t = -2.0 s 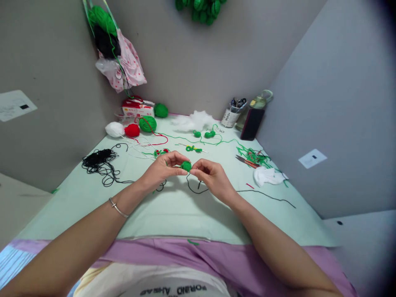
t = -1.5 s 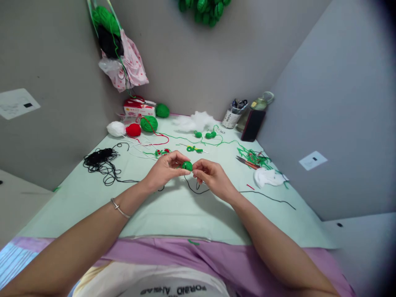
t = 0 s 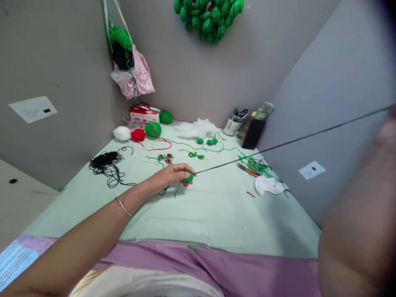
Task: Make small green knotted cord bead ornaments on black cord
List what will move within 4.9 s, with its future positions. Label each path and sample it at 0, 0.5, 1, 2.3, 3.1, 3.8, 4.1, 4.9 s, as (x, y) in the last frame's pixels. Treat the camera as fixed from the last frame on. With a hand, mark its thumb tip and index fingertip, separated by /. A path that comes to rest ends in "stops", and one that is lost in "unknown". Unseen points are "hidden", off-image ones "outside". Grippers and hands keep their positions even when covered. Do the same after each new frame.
small green knotted bead: (189, 177) (189, 173) (194, 177) (194, 176) (194, 178) (189, 179) (186, 185) (158, 142)
orange thread snips: (248, 171) (248, 171) (248, 171) (218, 174) (202, 178) (216, 194) stops
black cord strand: (201, 187) (201, 184) (206, 179) (205, 172) (203, 170) (208, 173) (204, 175) (204, 173)
left hand: (191, 174)/(195, 176) (189, 168)/(193, 170) (191, 170)/(193, 173) (194, 181)/(199, 163) (195, 183)/(199, 164) (191, 183)/(200, 166) (187, 184)/(195, 160) (160, 147)/(156, 138)

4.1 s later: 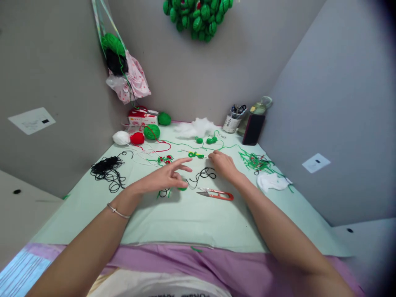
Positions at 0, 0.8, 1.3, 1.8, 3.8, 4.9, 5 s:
small green knotted bead: (183, 186) (155, 145) (128, 146) stops
black cord strand: (205, 174) (203, 172) (201, 178) (212, 159) (207, 173) (221, 171) (208, 175)
left hand: (186, 185)/(193, 160) (158, 149)/(154, 141) (199, 176)/(201, 170) (184, 166)/(183, 173) (175, 167)/(171, 171) (188, 169)/(190, 169) (190, 173)/(193, 174)
right hand: (213, 160)/(210, 162) (212, 166)/(209, 165) (198, 170)/(194, 164) (256, 135)/(257, 135) (263, 137)/(265, 143) (191, 173)/(187, 177) (194, 170)/(192, 174)

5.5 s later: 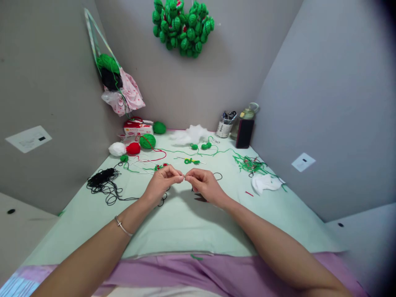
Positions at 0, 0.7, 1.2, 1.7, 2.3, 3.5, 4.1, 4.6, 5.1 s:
small green knotted bead: (194, 146) (194, 146) (194, 146) (194, 146) (194, 146) (184, 170) stops
black cord strand: (215, 177) (198, 182) (195, 184) (197, 188) (205, 179) (187, 198) (187, 201) stops
left hand: (184, 177)/(178, 179) (179, 170)/(179, 177) (188, 183)/(189, 185) (184, 177)/(178, 180) (184, 180)/(184, 180) (185, 177)/(183, 167) (182, 172)/(183, 164) (185, 177)/(184, 169) (182, 173)/(180, 168)
right hand: (187, 177)/(186, 183) (194, 170)/(194, 174) (192, 175)/(190, 179) (188, 179)/(187, 184) (213, 152)/(208, 153) (194, 170)/(189, 176) (191, 180)/(190, 182) (189, 180)/(189, 185) (187, 180)/(186, 183)

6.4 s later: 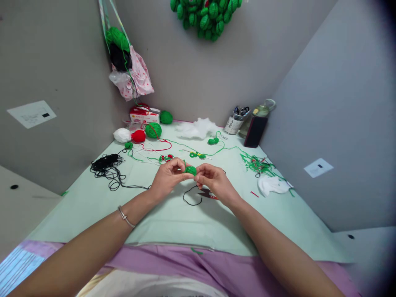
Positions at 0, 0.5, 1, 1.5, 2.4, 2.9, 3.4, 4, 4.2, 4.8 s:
small green knotted bead: (191, 171) (191, 174) (193, 178) (175, 159) (191, 174) (193, 174) (186, 169) (183, 160) (185, 162) (188, 166)
black cord strand: (191, 195) (192, 194) (194, 193) (238, 158) (220, 173) (221, 173) (223, 176) (211, 189) (208, 191) (204, 193)
thin metal needle: (196, 175) (197, 172) (204, 165) hidden hidden hidden hidden hidden hidden (194, 173)
left hand: (195, 176)/(181, 174) (195, 181)/(184, 179) (197, 184)/(186, 181) (176, 162)/(169, 164) (194, 170)/(197, 167) (191, 173)/(198, 169) (191, 171)/(186, 166) (187, 165)/(181, 157) (190, 168)/(184, 157) (192, 172)/(184, 162)
right hand: (194, 178)/(196, 176) (197, 174)/(193, 172) (208, 159)/(207, 165) (311, 136)/(313, 145) (233, 147)/(231, 153) (231, 149)/(231, 152) (238, 146)/(237, 154) (218, 163)/(208, 168) (207, 170)/(199, 172) (196, 174)/(195, 179)

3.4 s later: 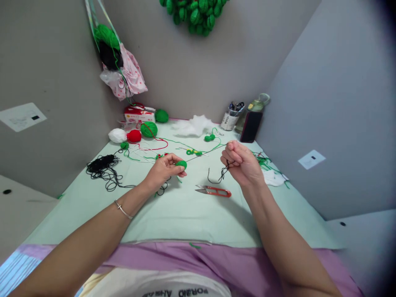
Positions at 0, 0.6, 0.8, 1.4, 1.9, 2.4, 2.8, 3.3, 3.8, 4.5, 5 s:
small green knotted bead: (181, 166) (178, 157) (180, 160) (183, 163) (184, 163) (185, 165) (187, 168) (183, 168) (183, 163) (186, 168) (185, 166)
black cord strand: (218, 171) (206, 185) (203, 186) (200, 188) (199, 189) (199, 189) (199, 189) (207, 164) (230, 176) (204, 184) (202, 186)
left hand: (186, 167)/(182, 164) (182, 162)/(176, 155) (185, 165)/(179, 155) (187, 169)/(179, 159) (187, 166)/(178, 162) (189, 169)/(181, 162) (190, 173)/(189, 166) (184, 172)/(185, 167) (185, 169)/(185, 161) (188, 173)/(189, 168) (187, 170)/(188, 165)
right hand: (231, 141)/(231, 149) (212, 158)/(203, 164) (202, 166)/(194, 169) (191, 171)/(190, 176) (190, 171)/(188, 173) (188, 170)/(192, 176) (192, 170)/(193, 170) (233, 133)/(235, 139) (313, 190)/(303, 179) (193, 171)/(192, 174) (192, 170)/(192, 176)

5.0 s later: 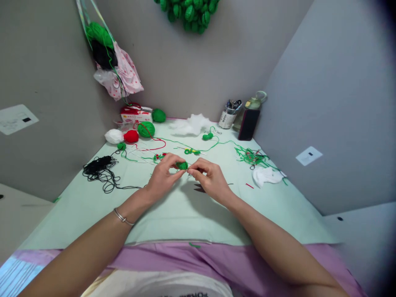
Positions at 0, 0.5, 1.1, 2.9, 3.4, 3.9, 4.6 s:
black cord strand: (200, 185) (196, 182) (195, 183) (190, 184) (204, 177) (224, 167) (199, 180)
right hand: (190, 169)/(190, 176) (201, 163)/(190, 160) (196, 168)/(192, 169) (189, 172)/(189, 173) unknown

